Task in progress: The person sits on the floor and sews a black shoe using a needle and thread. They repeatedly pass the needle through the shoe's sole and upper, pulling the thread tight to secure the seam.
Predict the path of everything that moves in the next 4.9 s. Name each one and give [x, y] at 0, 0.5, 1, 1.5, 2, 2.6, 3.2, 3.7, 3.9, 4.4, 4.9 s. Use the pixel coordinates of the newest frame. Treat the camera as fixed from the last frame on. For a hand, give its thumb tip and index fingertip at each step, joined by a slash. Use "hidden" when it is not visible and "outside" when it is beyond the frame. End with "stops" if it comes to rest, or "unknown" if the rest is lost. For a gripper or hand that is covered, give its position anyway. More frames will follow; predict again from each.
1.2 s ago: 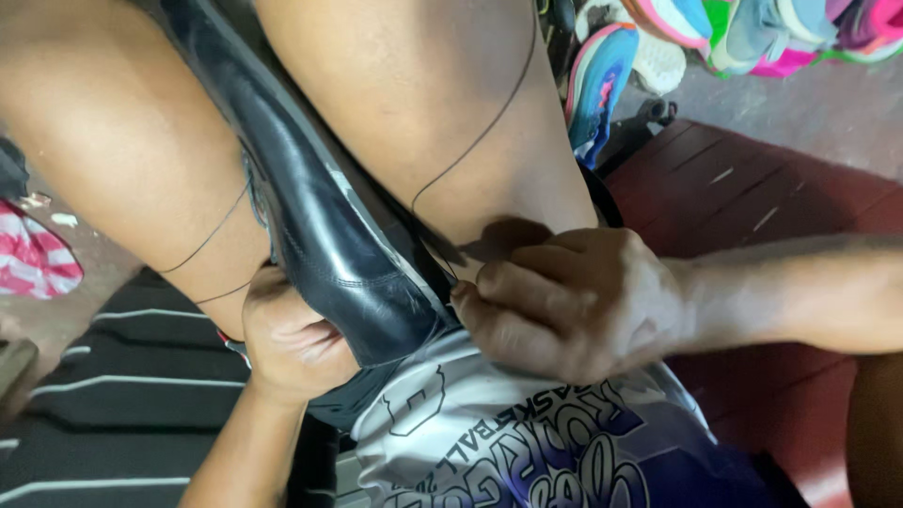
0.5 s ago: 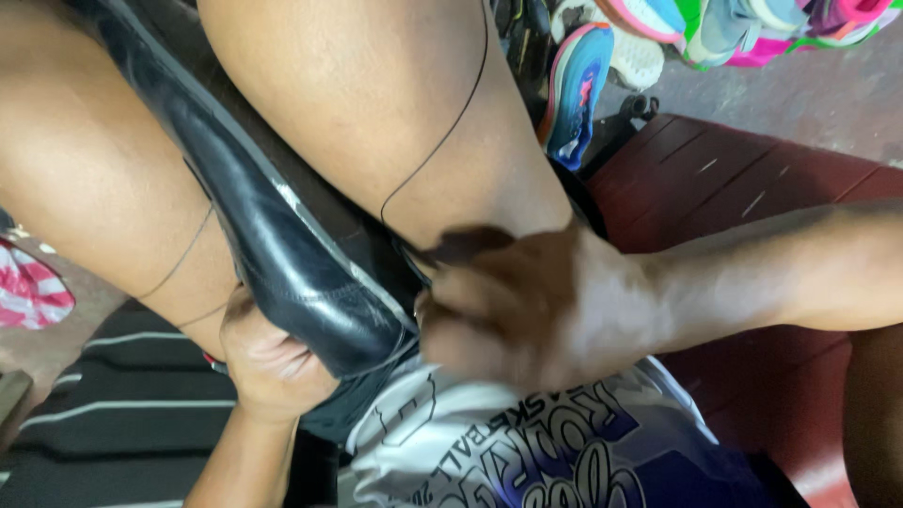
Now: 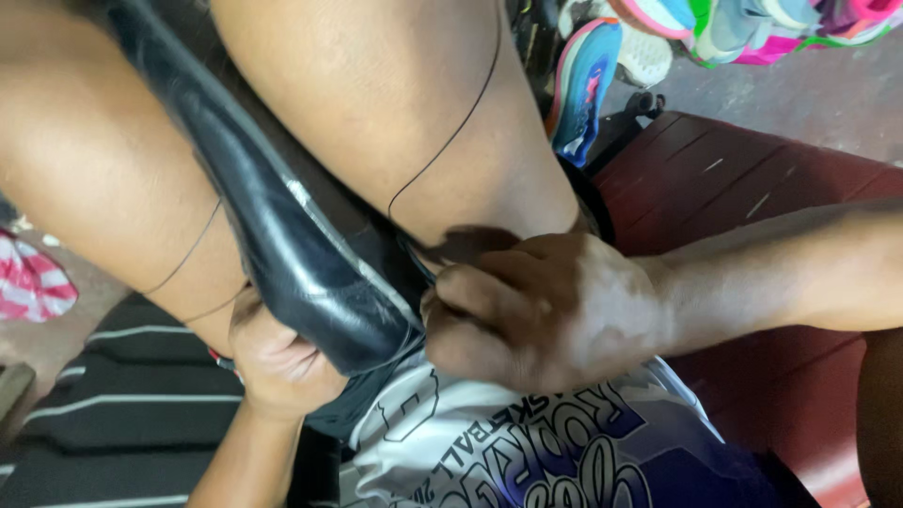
black leather shoe: [279, 219] [273, 212] [253, 208] [316, 165] [316, 184] [305, 199] [280, 184] [278, 186] [282, 183] [253, 195] [257, 180]
sewing awl with hooked needle: hidden hidden hidden [508, 255] [536, 206] hidden hidden hidden hidden [463, 238] [473, 253]
black sewing thread: [392, 205] [392, 198] [381, 195] [455, 152] [423, 155] [394, 157] [404, 167] [397, 181] [394, 194] [369, 200] [391, 187]
left hand: [377, 306]/[359, 285] [376, 306]/[357, 281] [358, 315]/[346, 292] [122, 340]/[124, 333] [341, 310]/[312, 297] [296, 266]/[305, 263] [359, 284]/[371, 290] [373, 294]/[378, 293] [379, 302]/[381, 295] [312, 313]/[307, 315] [455, 331]/[421, 309]
right hand: [454, 303]/[468, 315] [457, 316]/[458, 313] [425, 328]/[429, 319] [514, 250]/[512, 238] [496, 240]/[496, 233] [485, 268]/[458, 267] [475, 275]/[466, 268] [478, 296]/[468, 271] [459, 312]/[478, 269] [489, 248]/[548, 207] [484, 298]/[522, 245]

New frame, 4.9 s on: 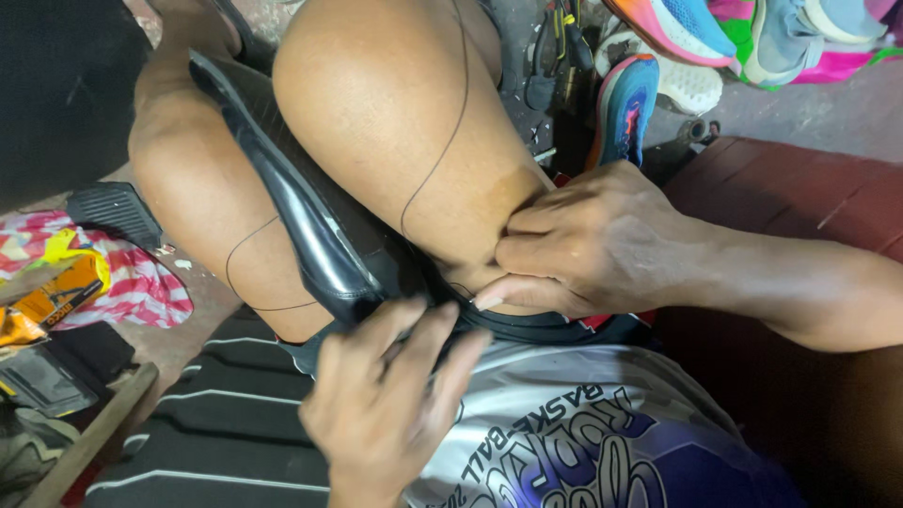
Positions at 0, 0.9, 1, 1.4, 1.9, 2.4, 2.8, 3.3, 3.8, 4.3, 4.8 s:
black leather shoe: [303, 212] [303, 212] [303, 212] [303, 212] [303, 212] [303, 212] [336, 215] [343, 211] [317, 210] [324, 218] [337, 220]
sewing awl with hooked needle: [483, 268] [488, 336] [504, 318] [421, 345] [440, 341] [460, 337] [462, 315] [511, 270] [465, 289] [489, 287] [494, 273]
black sewing thread: [405, 214] [478, 248] [476, 231] [458, 205] [471, 219] [483, 229] [501, 219] [266, 233] [292, 229] [281, 254] [257, 264]
left hand: [469, 337]/[435, 314] [324, 367]/[294, 318] [381, 364]/[358, 316] [468, 352]/[374, 274] [476, 345]/[361, 251] [451, 345]/[362, 274] [390, 317]/[374, 306] [400, 314]/[385, 333] [356, 334]/[326, 353] [213, 341]/[186, 351] [415, 303]/[396, 304]
right hand: [491, 307]/[528, 261] [472, 355]/[475, 342] [493, 358]/[494, 344] [455, 347]/[449, 327] outside [491, 324]/[434, 280] [445, 369]/[412, 266] [458, 335]/[430, 242] [426, 350]/[397, 265] [442, 347]/[410, 263] [460, 346]/[416, 237]

